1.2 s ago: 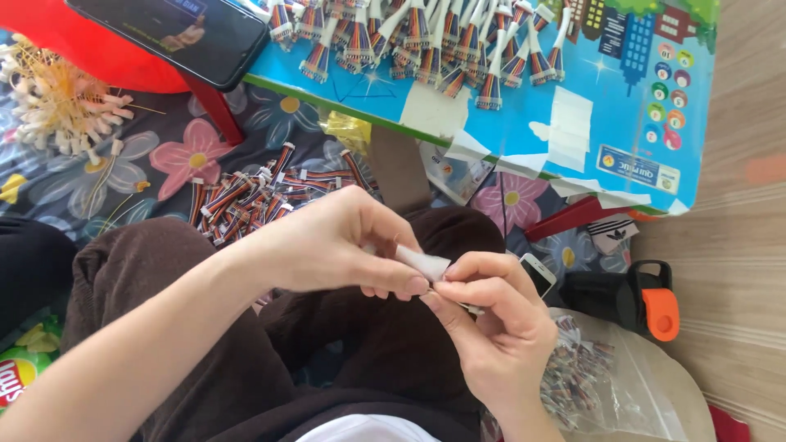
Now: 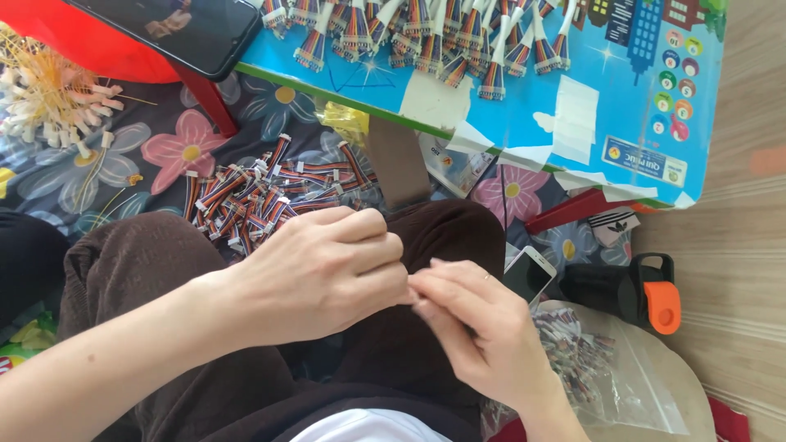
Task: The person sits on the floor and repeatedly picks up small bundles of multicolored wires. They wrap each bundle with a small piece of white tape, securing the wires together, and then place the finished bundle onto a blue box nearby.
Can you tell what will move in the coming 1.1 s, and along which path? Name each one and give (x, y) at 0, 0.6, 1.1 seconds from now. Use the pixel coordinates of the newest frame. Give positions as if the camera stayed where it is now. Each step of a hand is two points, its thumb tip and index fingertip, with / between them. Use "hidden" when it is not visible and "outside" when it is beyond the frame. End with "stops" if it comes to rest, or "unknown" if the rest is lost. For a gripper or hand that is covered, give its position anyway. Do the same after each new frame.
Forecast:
left hand: (408, 289)/(386, 280) outside (306, 227)/(302, 228)
right hand: (421, 307)/(413, 285) (462, 263)/(439, 231) (449, 256)/(427, 232)

